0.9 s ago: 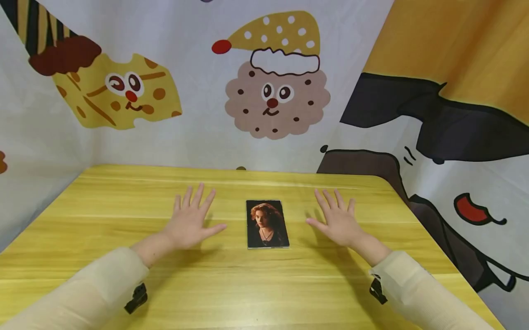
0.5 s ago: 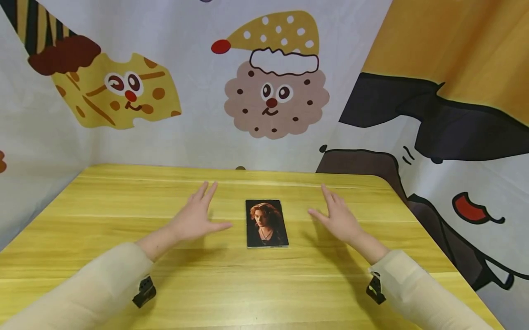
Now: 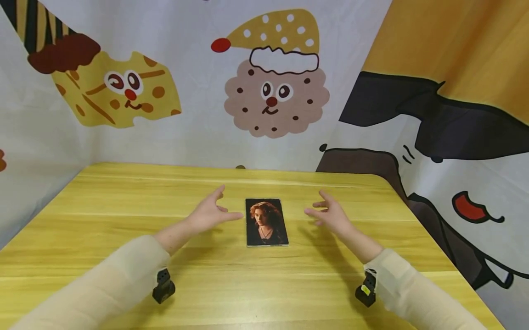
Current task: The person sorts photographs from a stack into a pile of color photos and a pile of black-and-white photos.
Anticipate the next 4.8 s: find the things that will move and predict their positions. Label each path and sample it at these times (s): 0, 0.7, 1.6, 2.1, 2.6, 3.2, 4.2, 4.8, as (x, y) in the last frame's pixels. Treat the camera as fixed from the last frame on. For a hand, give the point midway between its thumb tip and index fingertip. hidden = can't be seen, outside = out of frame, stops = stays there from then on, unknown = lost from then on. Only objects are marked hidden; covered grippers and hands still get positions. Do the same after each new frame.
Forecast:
color portrait photo of a red-haired woman: (266, 222) (266, 222) (266, 222) (267, 221) (267, 216) (266, 214) (241, 207) (220, 209)
left hand: (233, 199) (246, 216) (249, 223) (250, 220) (249, 220) (248, 218) (222, 210) (201, 212)
right hand: (315, 200) (294, 218) (289, 221) (290, 218) (288, 224) (286, 222) (261, 214) (240, 216)

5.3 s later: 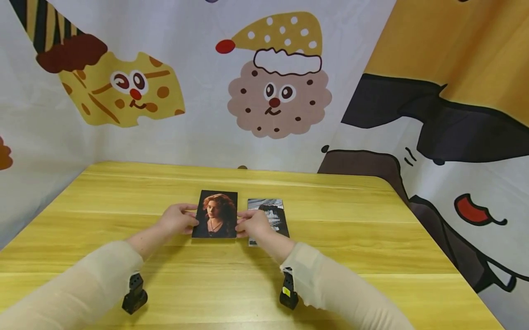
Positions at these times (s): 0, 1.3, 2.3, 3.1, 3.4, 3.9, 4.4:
black-and-white photo of people by window blinds: (269, 222) (269, 222) (269, 222) (269, 219) (269, 216) (271, 213) (275, 210)
left hand: (197, 216) (230, 207) (248, 220) (249, 218) (250, 217) (251, 214) (257, 210)
right hand: (236, 221) (269, 208) (291, 218) (290, 218) (289, 218) (289, 215) (294, 213)

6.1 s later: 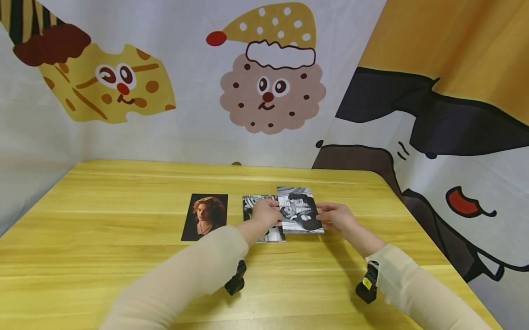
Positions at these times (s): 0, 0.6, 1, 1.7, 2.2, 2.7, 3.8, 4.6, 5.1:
black-and-white photo of people by window blinds: (299, 210) (306, 213) (309, 215) stops
black-and-white photo with striped pattern: (263, 218) (263, 218) (263, 218) (263, 218) (263, 218) (263, 218) (263, 215) (267, 208) (271, 206)
left hand: (282, 211) (288, 215) (293, 215) (280, 203) (254, 198) (240, 209) (244, 207) (250, 203) (254, 201)
right hand: (318, 212) (322, 215) (327, 218) (325, 210) (305, 203) (288, 211) (285, 209) (287, 204) (290, 203)

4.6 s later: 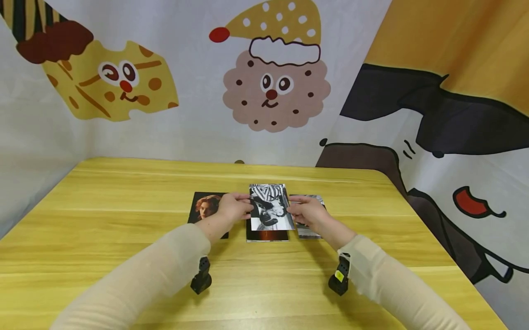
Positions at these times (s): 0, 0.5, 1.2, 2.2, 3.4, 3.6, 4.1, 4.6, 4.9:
black-and-white photo with striped pattern: (270, 207) (274, 205) (288, 204) (307, 207) (316, 211) (316, 212) (317, 213) (313, 216) (313, 216)
left hand: (253, 202) (257, 200) (270, 198) (288, 202) (301, 205) (301, 202) (305, 205) (295, 194) (277, 186)
right hand: (290, 203) (293, 203) (304, 201) (323, 202) (334, 208) (334, 209) (335, 210) (330, 208) (319, 202)

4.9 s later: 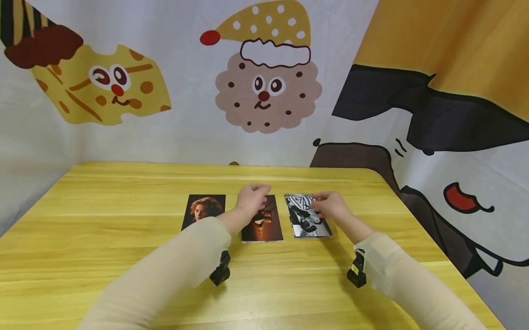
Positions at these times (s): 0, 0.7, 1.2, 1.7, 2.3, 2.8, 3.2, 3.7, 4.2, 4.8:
color photo of an orange sunset scene: (261, 218) (261, 218) (261, 218) (262, 217) (262, 212) (262, 211) (257, 208) (243, 207) (228, 207) (212, 210)
left hand: (271, 187) (242, 201) (240, 205) (241, 205) (243, 199) (243, 198) (237, 195) (224, 195) (207, 195) (195, 199)
right hand: (313, 201) (287, 208) (282, 210) (282, 210) (284, 206) (281, 203) (275, 201) (263, 198) (247, 199) (234, 204)

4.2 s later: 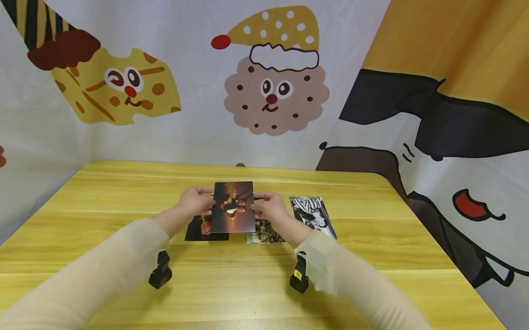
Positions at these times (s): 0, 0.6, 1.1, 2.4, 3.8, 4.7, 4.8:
color photo of an orange sunset scene: (234, 207) (218, 210) (213, 213) (210, 217) stops
left hand: (214, 195) (202, 198) (196, 200) (235, 201) (249, 206) (249, 202) (249, 201)
right hand: (253, 200) (240, 205) (235, 207) (273, 204) (288, 204) stops

